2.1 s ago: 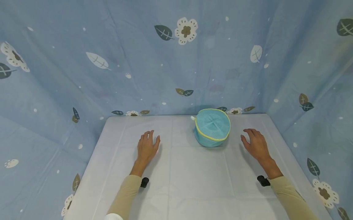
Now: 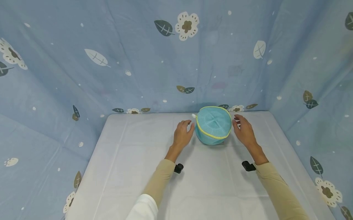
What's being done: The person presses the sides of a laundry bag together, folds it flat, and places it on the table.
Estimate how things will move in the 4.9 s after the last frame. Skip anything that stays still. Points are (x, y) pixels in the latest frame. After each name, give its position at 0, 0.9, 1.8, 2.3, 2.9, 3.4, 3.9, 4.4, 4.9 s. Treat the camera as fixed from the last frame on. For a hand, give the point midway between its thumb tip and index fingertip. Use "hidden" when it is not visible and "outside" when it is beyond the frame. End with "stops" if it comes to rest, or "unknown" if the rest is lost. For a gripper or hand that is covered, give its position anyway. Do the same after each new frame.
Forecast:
teal mesh laundry bag with yellow trim: (213, 125) (214, 125) (208, 131) (206, 135) (202, 143) (200, 147) (200, 150) (199, 152) (198, 153)
left hand: (192, 123) (198, 124) (192, 129) (189, 133) (185, 141) (182, 146) (181, 148) (181, 151) (181, 154)
right hand: (235, 118) (231, 120) (226, 125) (224, 130) (221, 137) (218, 142) (216, 144) (215, 148) (214, 150)

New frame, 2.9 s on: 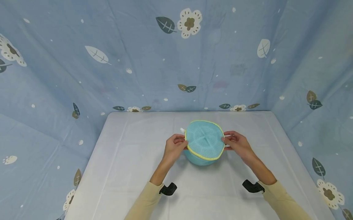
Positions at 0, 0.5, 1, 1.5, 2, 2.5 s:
teal mesh laundry bag with yellow trim: (204, 142) (201, 147) (201, 149) (200, 152) stops
left hand: (186, 140) (183, 145) (182, 148) (182, 151) (182, 153) (185, 152)
right hand: (223, 137) (220, 142) (218, 144) (216, 148) (215, 150) (214, 149)

